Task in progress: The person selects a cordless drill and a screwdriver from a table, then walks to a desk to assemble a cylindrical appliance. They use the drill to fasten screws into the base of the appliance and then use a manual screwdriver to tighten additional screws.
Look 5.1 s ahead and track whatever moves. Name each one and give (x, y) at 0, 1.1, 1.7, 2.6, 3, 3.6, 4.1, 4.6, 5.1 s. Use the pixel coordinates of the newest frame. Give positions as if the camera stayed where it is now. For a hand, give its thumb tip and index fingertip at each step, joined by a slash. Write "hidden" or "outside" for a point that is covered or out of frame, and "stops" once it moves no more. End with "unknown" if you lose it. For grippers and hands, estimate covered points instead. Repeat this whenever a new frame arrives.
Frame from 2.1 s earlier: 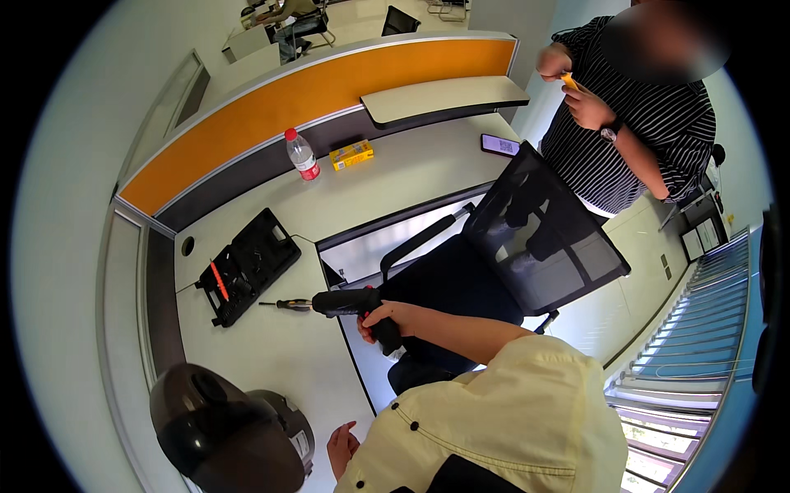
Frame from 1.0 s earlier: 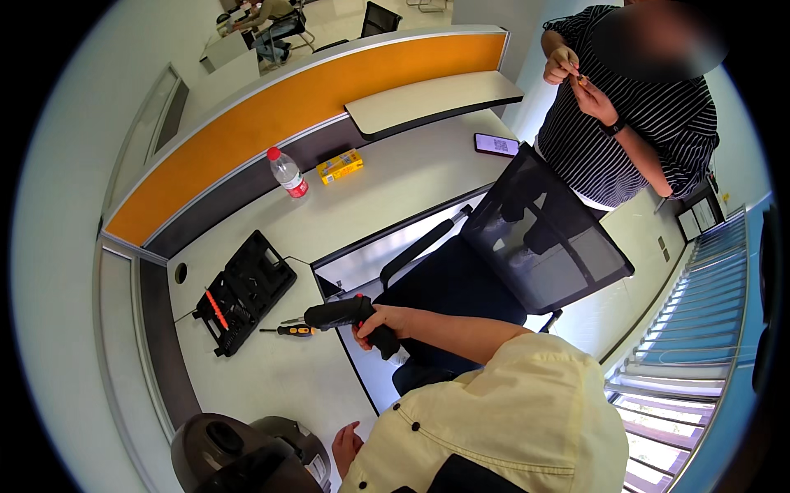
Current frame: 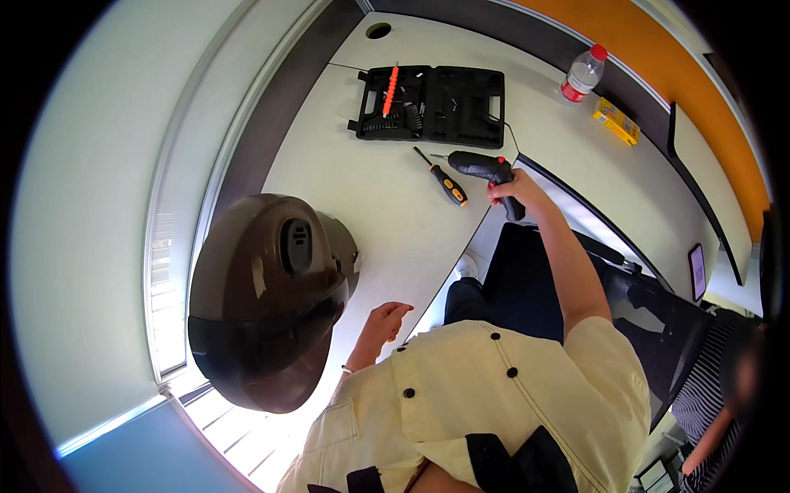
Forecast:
black and red cordless drill: (484, 166) (432, 147) (453, 160) (490, 149) (497, 152) (474, 188) (419, 239) (412, 230) (400, 224)
left hand: (405, 308)/(412, 312) (397, 244)/(403, 239) (410, 207)/(414, 206) (420, 104)/(424, 96) (414, 110)/(419, 101) (432, 250)/(442, 241) (401, 280)/(397, 274) (349, 304)/(332, 311) (310, 281)/(293, 298)
right hand: (492, 193)/(492, 193) (443, 164)/(448, 158) (457, 175)/(462, 167) (494, 166)/(495, 154) (500, 169)/(502, 157) (499, 219)/(482, 208) (439, 261)/(434, 247) (436, 247)/(424, 237) (427, 242)/(418, 230)

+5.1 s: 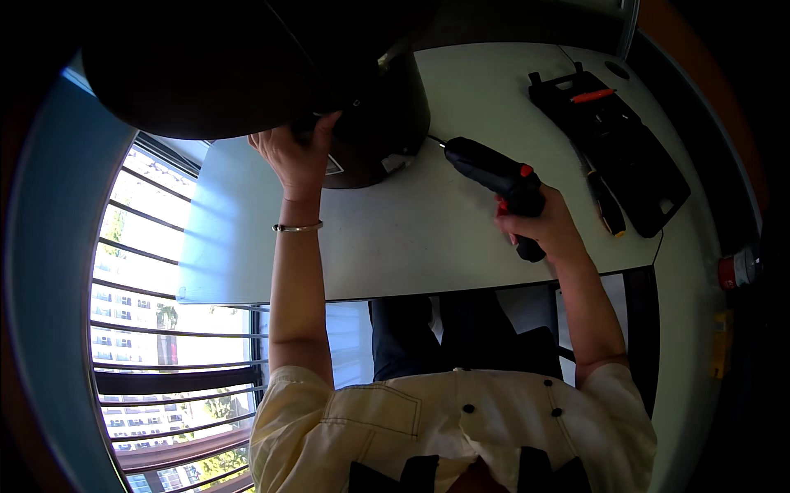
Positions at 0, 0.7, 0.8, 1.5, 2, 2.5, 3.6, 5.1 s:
black and red cordless drill: (495, 171) (493, 228) (500, 238) (487, 277) (483, 277) (486, 277) (481, 275) (478, 276)
left hand: (339, 111)/(304, 106) (327, 137)/(311, 125) (326, 140)/(307, 128) (336, 166)/(321, 148) (341, 167)/(322, 148) (339, 167)/(317, 144) (333, 170)/(290, 120) (336, 170)/(310, 126)
right hand: (499, 223)/(502, 203) (492, 281)/(497, 265) (499, 292)/(504, 275) (478, 323)/(490, 305) (475, 320)/(487, 306) (476, 319)/(487, 306) (470, 315)/(482, 305) (478, 310)/(496, 299)

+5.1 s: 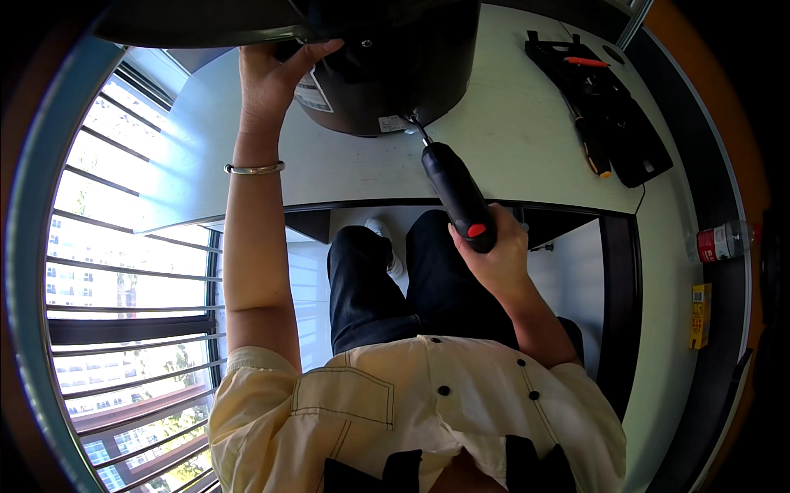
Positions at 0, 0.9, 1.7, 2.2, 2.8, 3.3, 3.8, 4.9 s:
black and red cordless drill: (459, 194) (457, 192) (469, 190) (488, 201) (487, 236) (495, 217) (466, 194) (465, 191)
left hand: (330, 51)/(313, 10) (331, 49)/(318, 14) (332, 43)/(309, 29) (320, 54)/(282, 50) (493, 292)/(498, 257) (451, 275)/(447, 259) (286, 63)/(270, 35) (292, 54)/(286, 34)
right hand: (457, 231)/(477, 219) (476, 219)/(488, 214) (474, 226)/(487, 209) (482, 251)/(482, 230) (483, 291)/(511, 220) (478, 263)/(495, 229) (455, 240)/(472, 210) (452, 234)/(466, 211)

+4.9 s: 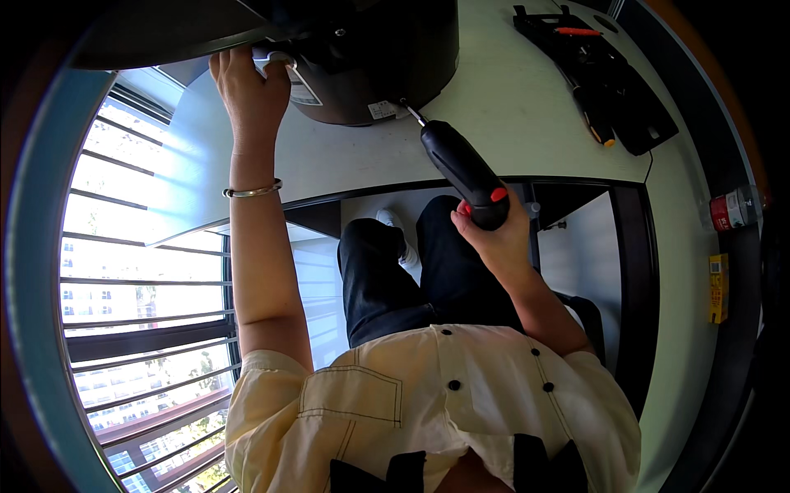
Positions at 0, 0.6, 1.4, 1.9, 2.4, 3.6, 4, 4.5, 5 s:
black and red cordless drill: (465, 170) (461, 172) (447, 178) (446, 178) (447, 176) (456, 171) (462, 177) (502, 181) (481, 197)
left hand: (276, 54)/(267, 36) (274, 55)/(270, 32) (273, 57)/(268, 33) (275, 54)/(268, 32) (275, 54)/(269, 33) (274, 54)/(264, 30) (268, 62)/(254, 30) (480, 216)/(477, 191) (457, 213)/(505, 196)
right hand: (456, 215)/(469, 191) (451, 214)/(467, 205) (450, 211)/(470, 203) (468, 200)/(478, 200) (466, 198)/(479, 199) (445, 207)/(471, 195) (462, 211)/(480, 196) (483, 236)/(495, 218) (493, 253)/(515, 223)

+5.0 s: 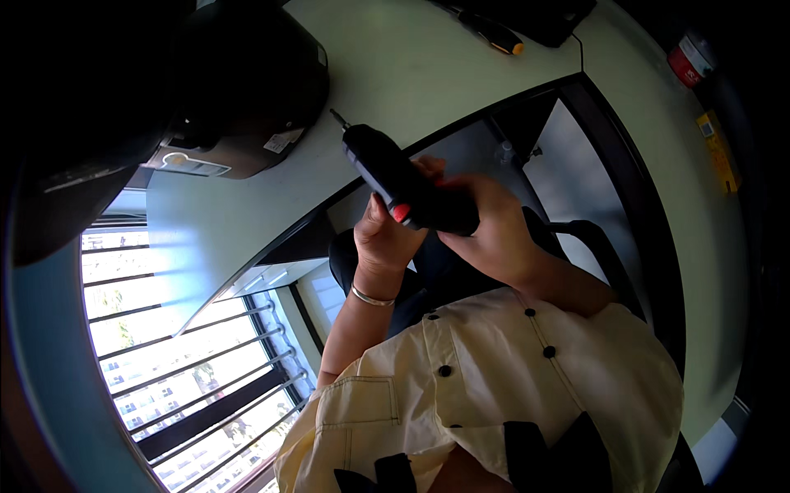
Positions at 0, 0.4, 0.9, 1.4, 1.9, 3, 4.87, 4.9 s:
black and red cordless drill: (397, 176) (405, 174) (420, 159) (420, 164) (419, 151) (377, 161) (362, 171) (361, 171)
left hand: (369, 208)/(422, 162) (389, 203)/(427, 163) (453, 213)/(439, 169) (455, 213)/(440, 179) (457, 208)/(442, 170) (167, 160)/(164, 152) stops
right hand: (443, 222)/(448, 184) (440, 225)/(445, 188) (445, 227)/(443, 197) (444, 233)/(441, 201) (448, 231)/(441, 195) (398, 221)/(396, 194) (420, 184)/(410, 161) (421, 183)/(410, 161)

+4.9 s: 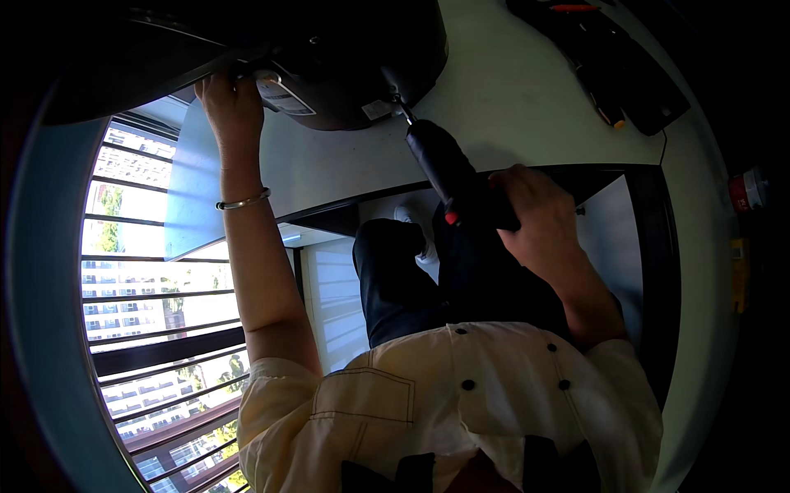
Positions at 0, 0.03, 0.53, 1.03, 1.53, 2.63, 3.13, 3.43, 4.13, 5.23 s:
black and red cordless drill: (447, 173) (447, 172) (489, 159) (555, 148) (543, 156) (562, 50) (551, 50) (545, 51) stops
black and yellow screwdriver: (600, 96) (600, 96) (600, 96) (600, 96) (600, 96) (600, 96) (600, 96) (604, 118) (608, 192) (438, 148)
left hand: (243, 76)/(244, 61) (243, 75)/(244, 61) (245, 78)/(243, 59) (478, 184)/(487, 161) (549, 203)/(547, 200) (378, 81)/(344, 47) (359, 71)/(299, 48) (350, 69)/(285, 49) (412, 141)/(402, 110) (414, 121)/(436, 126)
right hand: (497, 207)/(499, 184) (498, 207)/(500, 183) (513, 223)/(505, 195) (548, 226)/(533, 194) (534, 231)/(530, 208) (548, 72)/(548, 76) (547, 69)/(570, 84) (595, 96)/(603, 87) (602, 211)/(600, 175) (442, 190)/(453, 157)

